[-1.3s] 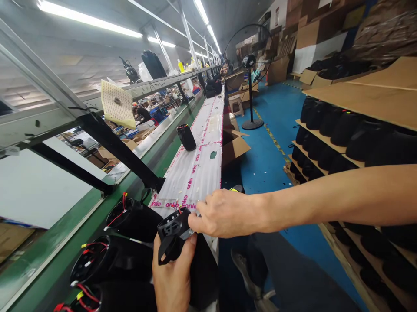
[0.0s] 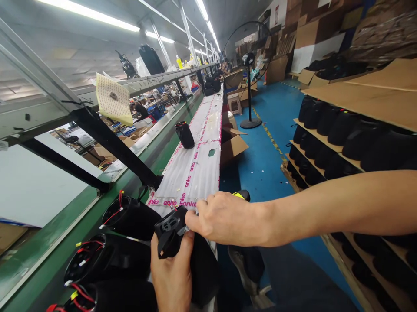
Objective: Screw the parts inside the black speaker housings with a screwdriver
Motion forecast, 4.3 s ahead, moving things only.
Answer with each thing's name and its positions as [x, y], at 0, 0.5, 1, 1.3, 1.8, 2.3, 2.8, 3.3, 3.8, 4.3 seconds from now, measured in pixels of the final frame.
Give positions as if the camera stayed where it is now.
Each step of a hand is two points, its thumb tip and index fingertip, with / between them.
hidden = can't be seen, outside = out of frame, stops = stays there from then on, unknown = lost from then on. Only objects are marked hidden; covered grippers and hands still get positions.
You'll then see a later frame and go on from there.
yellow and black hand tool: [218, 211] [215, 214] [210, 210] [213, 207] [214, 208] [214, 207] [218, 204] [215, 209] [213, 204] [215, 196]
right hand: [207, 216]/[199, 219] [201, 218]/[192, 217] [200, 217]/[196, 220] [204, 211]/[200, 214] [205, 210]/[201, 214] [206, 210]/[200, 214] [205, 210]/[205, 216] [204, 215]/[199, 218] [206, 204]/[204, 206] [206, 202]/[204, 206]

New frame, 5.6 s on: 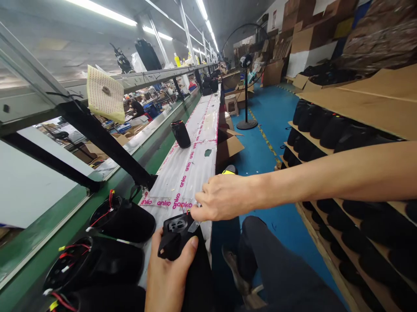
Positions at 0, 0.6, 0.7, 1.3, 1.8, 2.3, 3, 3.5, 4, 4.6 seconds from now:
yellow and black hand tool: [212, 197] [210, 198] [210, 202] [210, 201] [210, 201] [211, 205] [209, 205] [213, 199] [213, 200] [210, 207]
right hand: [205, 204]/[203, 208] [205, 204]/[203, 210] [204, 204]/[202, 211] [204, 205]/[204, 210] [204, 205]/[204, 209] [204, 210]/[202, 214] [201, 211]/[198, 214] [203, 207]/[199, 209] [204, 205]/[203, 209] [200, 211]/[198, 212]

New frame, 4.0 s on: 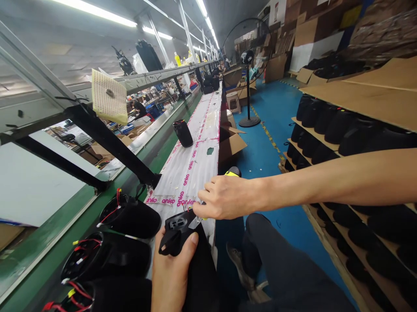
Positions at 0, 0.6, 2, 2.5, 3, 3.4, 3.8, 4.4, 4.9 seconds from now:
black cylindrical speaker housing: [194, 263] [196, 265] [185, 256] [186, 255] [189, 253] stops
yellow and black hand tool: [216, 197] [213, 204] [202, 199] [204, 221] [208, 218] [206, 219] [202, 213] stops
left hand: [193, 229]/[180, 222] [193, 231]/[178, 220] [174, 228]/[161, 225] [175, 228]/[161, 225] [183, 225]/[158, 226] [182, 222]/[155, 228] [177, 226]/[155, 220] [175, 227]/[162, 222] [176, 227]/[159, 219]
right hand: [206, 203]/[206, 206] [203, 208]/[202, 209] [190, 209]/[189, 201] [195, 226]/[198, 221] [209, 215]/[200, 219] [200, 221]/[200, 219] [188, 224]/[194, 220] [190, 218]/[194, 212] [192, 219]/[197, 212]

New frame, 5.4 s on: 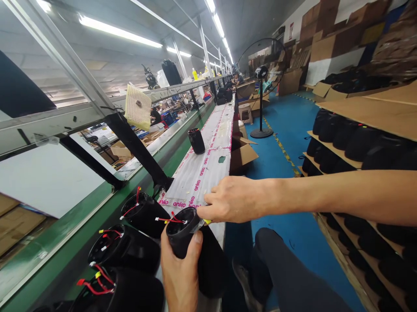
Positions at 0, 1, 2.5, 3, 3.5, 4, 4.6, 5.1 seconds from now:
yellow and black hand tool: [218, 211] [216, 216] [218, 214] [218, 214] [218, 215] [218, 216] [224, 210] [226, 210]
left hand: [194, 226]/[178, 217] [195, 224]/[171, 215] [196, 225]/[173, 216] [196, 226]/[173, 216] [195, 225]/[170, 218] [193, 225]/[170, 220] [195, 223]/[166, 223] [193, 223]/[163, 225]
right hand: [209, 213]/[210, 211] [204, 223]/[210, 216] [206, 223]/[212, 215] [206, 222]/[212, 215] [215, 210]/[212, 215] [216, 212]/[210, 215] [214, 212]/[209, 217] [212, 214]/[206, 214]

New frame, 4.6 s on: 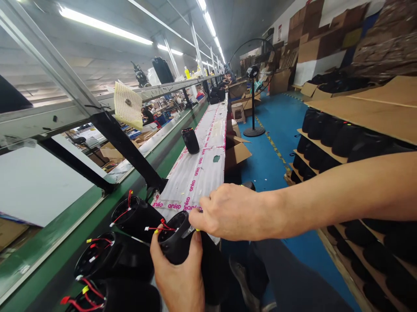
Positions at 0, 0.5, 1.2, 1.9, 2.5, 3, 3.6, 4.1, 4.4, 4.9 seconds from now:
yellow and black hand tool: [220, 211] [223, 211] [219, 209] [211, 210] [210, 217] stops
left hand: [191, 226]/[160, 227] [189, 226]/[157, 229] [188, 227]/[156, 231] [188, 228]/[155, 231] [191, 234]/[159, 225] [186, 231]/[158, 226] [190, 231]/[162, 225] [180, 235]/[160, 225] [181, 235]/[161, 225] [185, 235]/[163, 223]
right hand: [210, 214]/[206, 219] [208, 216]/[202, 216] [203, 215]/[201, 219] [201, 215]/[200, 222] [200, 220]/[199, 221] [205, 217]/[204, 222] [206, 216]/[204, 219] [195, 234]/[197, 222] [197, 230]/[200, 219] [200, 222]/[202, 219]

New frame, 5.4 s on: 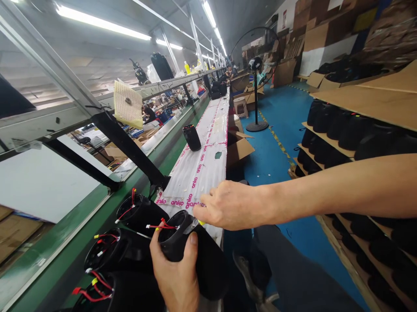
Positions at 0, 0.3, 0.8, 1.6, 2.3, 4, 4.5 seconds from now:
yellow and black hand tool: [214, 209] [215, 209] [213, 214] [213, 214] [212, 213] [200, 203] [203, 212]
right hand: [211, 208]/[207, 214] [209, 209]/[207, 214] [200, 228]/[201, 217] [208, 211]/[205, 218] [206, 211]/[204, 216] [188, 217]/[188, 209] [190, 238]/[195, 217]

